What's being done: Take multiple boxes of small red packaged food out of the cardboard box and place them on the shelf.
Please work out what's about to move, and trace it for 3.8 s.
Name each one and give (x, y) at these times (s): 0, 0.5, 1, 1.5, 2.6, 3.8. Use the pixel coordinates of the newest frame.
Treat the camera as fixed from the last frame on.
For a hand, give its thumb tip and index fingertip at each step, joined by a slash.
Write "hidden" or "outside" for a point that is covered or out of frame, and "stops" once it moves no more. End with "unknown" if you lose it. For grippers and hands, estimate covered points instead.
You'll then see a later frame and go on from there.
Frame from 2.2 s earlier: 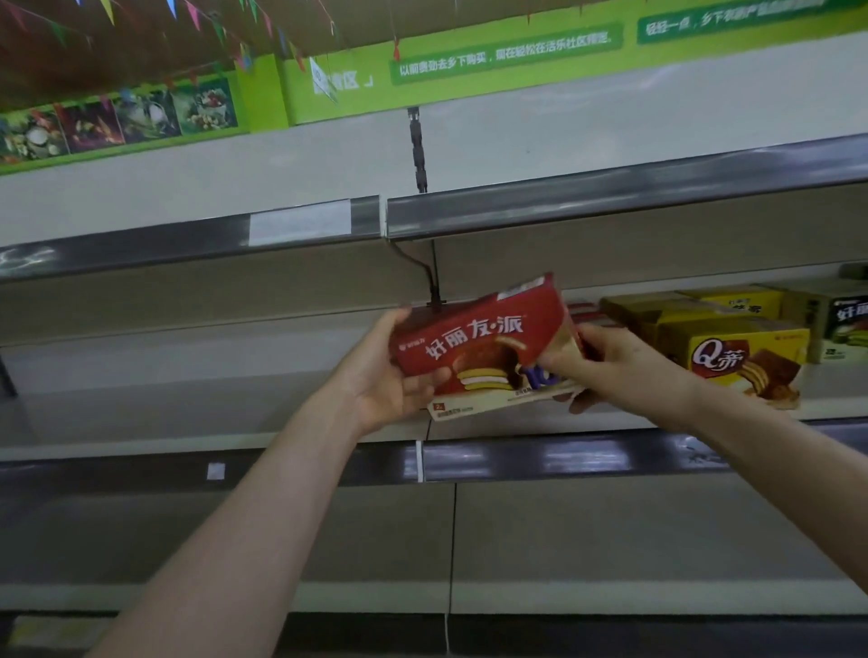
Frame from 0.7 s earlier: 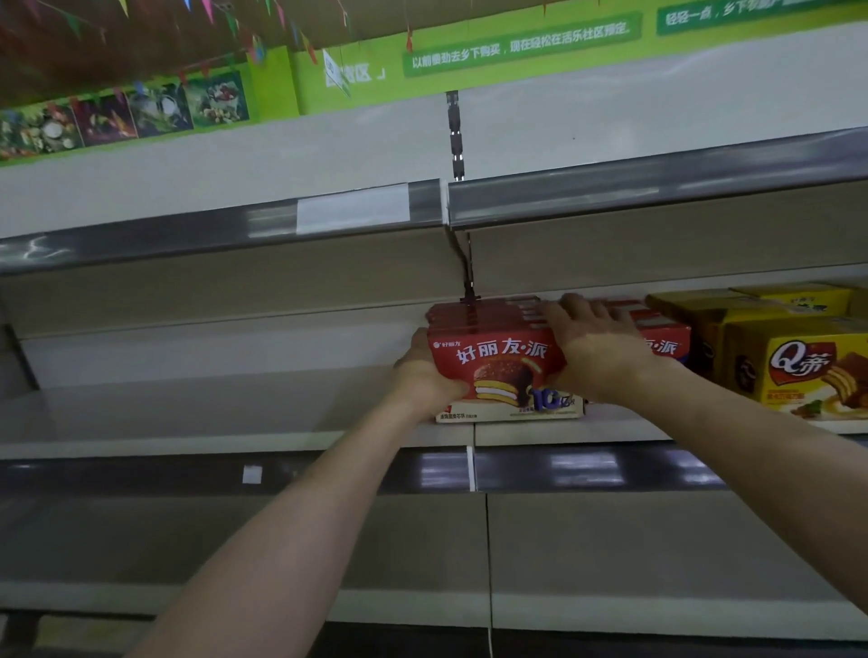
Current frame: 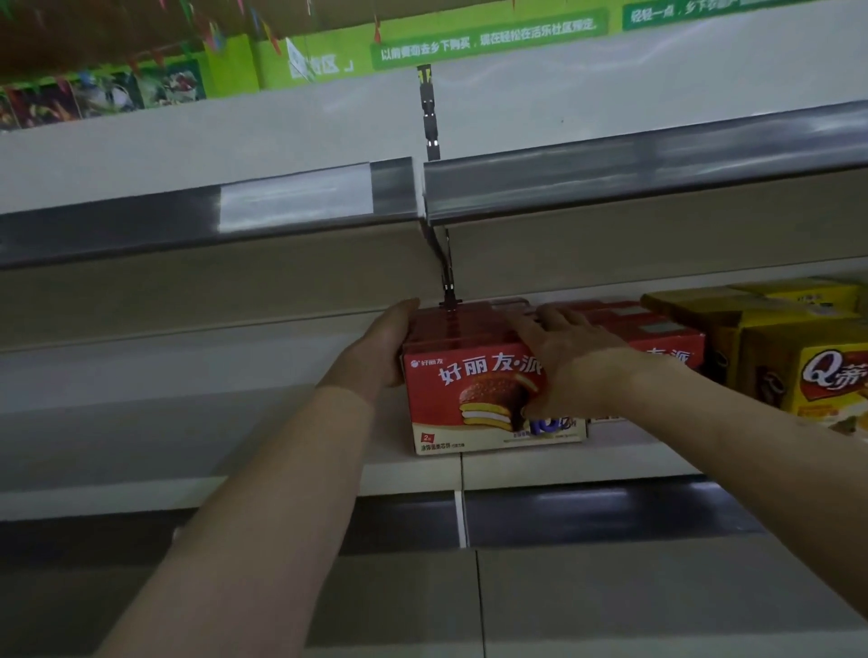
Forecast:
left hand: (420, 302)/(438, 329) (440, 319)/(451, 332) (438, 322)/(449, 333) (435, 324)/(442, 336) (460, 317)/(447, 313) (493, 368)/(480, 332)
right hand: (518, 420)/(504, 307) (517, 420)/(501, 312) (518, 417)/(499, 313) (517, 416)/(500, 315) (534, 408)/(518, 321) (553, 383)/(530, 315)

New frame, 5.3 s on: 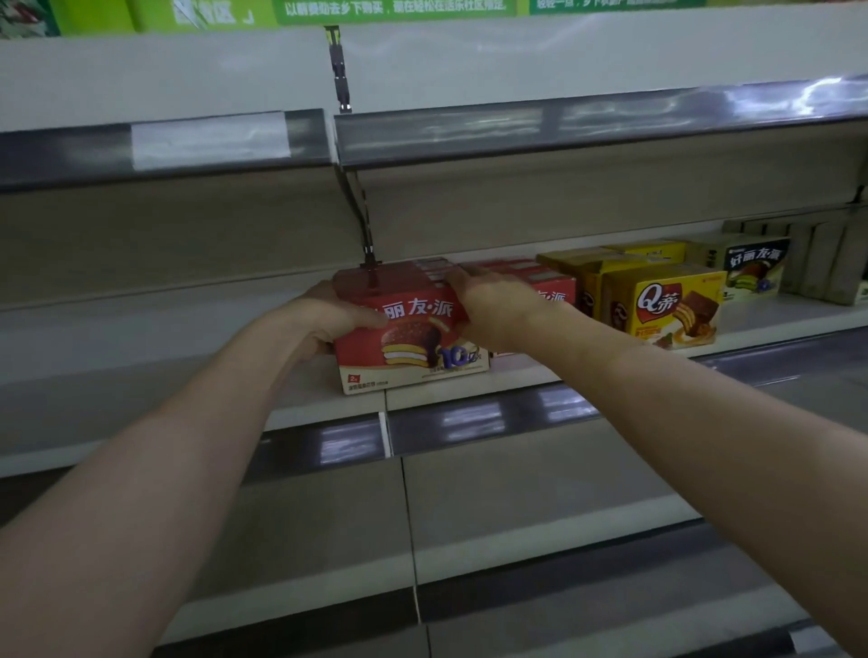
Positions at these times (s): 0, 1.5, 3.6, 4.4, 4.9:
yellow Q cake box: (669, 309) (669, 309) (669, 309) (683, 319) (708, 318)
left hand: (394, 321)/(377, 289) (310, 240)/(337, 281) (505, 328)/(489, 289) (667, 314)/(635, 266) (715, 326)/(675, 263)
right hand: (445, 329)/(444, 276) (425, 223)/(444, 240) (500, 270)/(507, 280) (661, 260)/(641, 246) (725, 297)/(703, 284)

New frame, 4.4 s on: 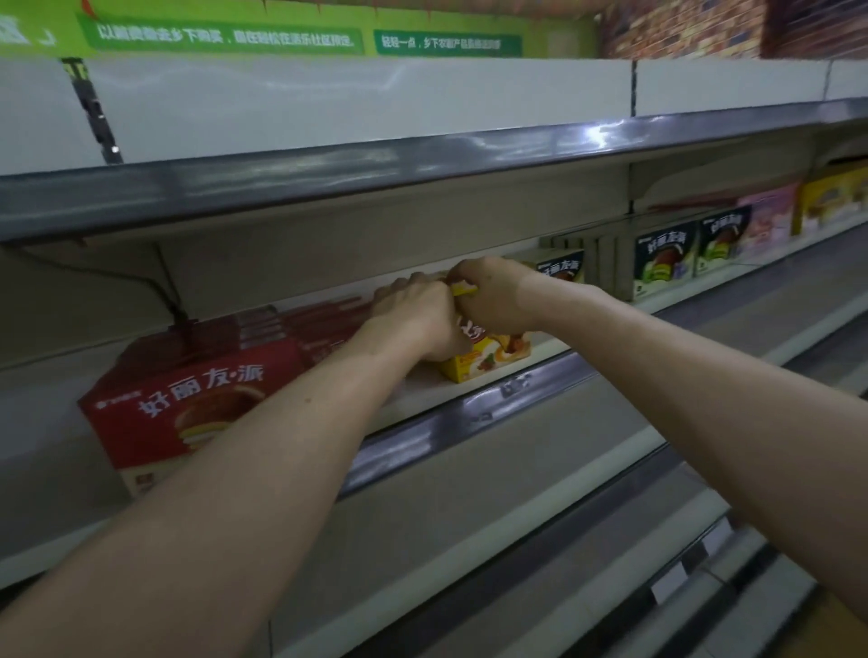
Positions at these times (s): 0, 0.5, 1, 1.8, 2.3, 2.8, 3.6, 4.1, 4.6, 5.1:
left hand: (476, 341)/(447, 296) (522, 342)/(487, 287) (506, 339)/(477, 276) (498, 354)/(449, 292) (502, 346)/(479, 285) (500, 346)/(476, 289) (492, 347)/(473, 284) (485, 350)/(466, 283) (473, 353)/(453, 285) (470, 354)/(429, 305)
right hand: (458, 292)/(445, 279) (522, 317)/(508, 305) (506, 316)/(510, 308) (485, 271)/(484, 296) (453, 257)/(454, 279) (437, 255)/(440, 273) (423, 273)/(436, 288) (408, 264)/(414, 280) (401, 265)/(405, 283) (433, 257)/(427, 305)

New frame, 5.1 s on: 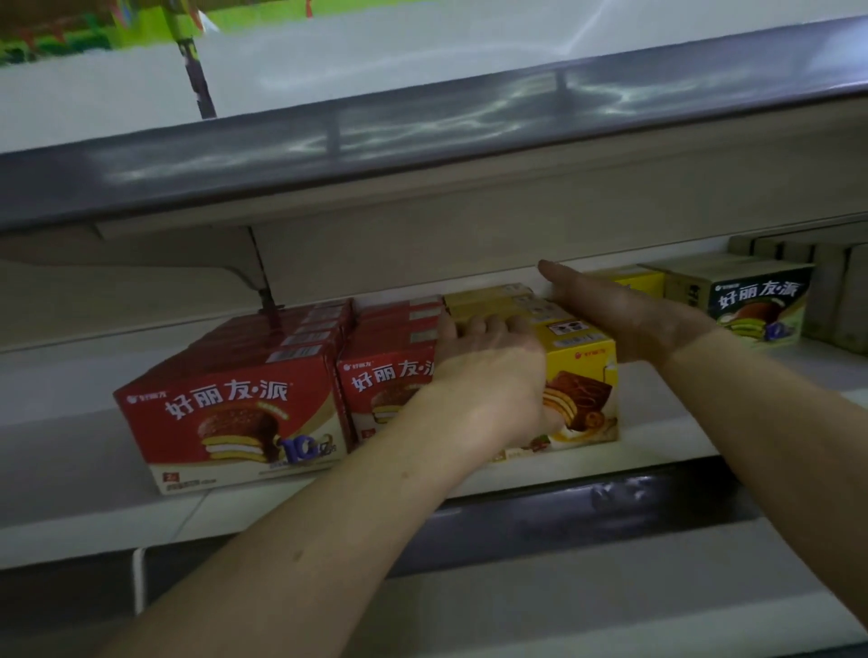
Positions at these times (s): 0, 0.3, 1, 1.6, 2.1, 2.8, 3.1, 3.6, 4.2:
yellow Q cake box: (567, 391) (555, 398) (554, 411) (554, 406) (520, 396) stops
small yellow egg-yolk pie box: (635, 282) (635, 282) (597, 301) (607, 311) (615, 313) (608, 317) (604, 315) (592, 316) (602, 316)
left hand: (563, 413)/(519, 329) (559, 422)/(515, 319) (620, 401)/(557, 299) (622, 398)/(555, 303) (612, 274)/(554, 271) (570, 304)/(559, 297) (577, 306)/(558, 277) (637, 290)/(602, 271) (708, 327)/(660, 295)
right hand: (537, 263)/(522, 325) (557, 301)/(536, 340) (605, 327)/(586, 261) (571, 319)/(568, 276) (578, 272)/(601, 280) (560, 273)/(572, 287) (605, 308)/(593, 285) (644, 257)/(631, 243) (708, 264)/(714, 267)

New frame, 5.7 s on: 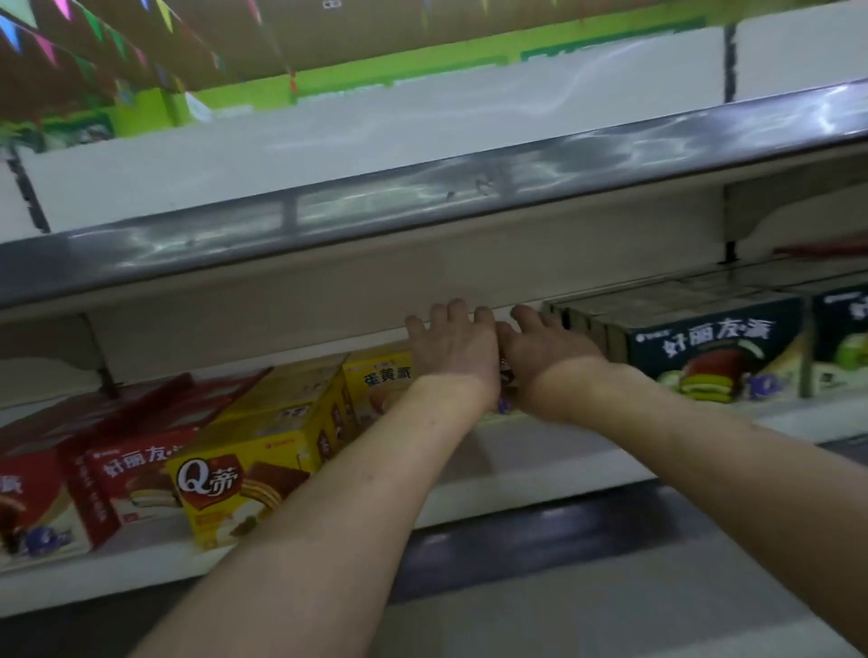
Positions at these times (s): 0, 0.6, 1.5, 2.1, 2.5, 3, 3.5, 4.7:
small dark green matcha pie box: (499, 380) (473, 385) stops
left hand: (481, 373)/(477, 310) (622, 441)/(601, 362) (589, 255)/(573, 302) (563, 281)/(534, 283) (566, 267)/(610, 302) (615, 257)/(585, 316) outside/(786, 266) outside/(827, 268)
right hand: (490, 380)/(486, 316) (678, 463)/(659, 385) (733, 360)/(701, 283) (727, 363)/(687, 282) (733, 370)/(691, 284) (737, 369)/(694, 285) (861, 231)/(829, 245) (764, 260)/(758, 260)

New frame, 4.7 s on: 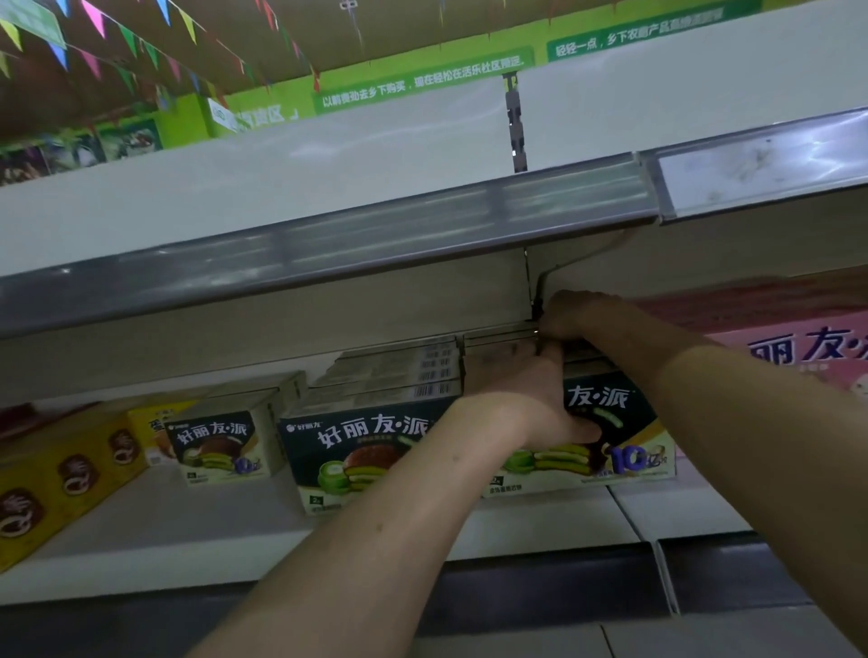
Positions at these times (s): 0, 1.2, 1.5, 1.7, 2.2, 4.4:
left hand: (606, 433)/(564, 349) (587, 448)/(549, 352) (555, 459)/(536, 326) (518, 472)/(516, 344) (588, 508)/(594, 367) (839, 386)/(777, 308)
right hand: (540, 327)/(555, 322) (584, 409)/(551, 345) (609, 443)/(558, 333) (625, 455)/(587, 344) (686, 537)/(650, 414) (802, 298)/(770, 315)

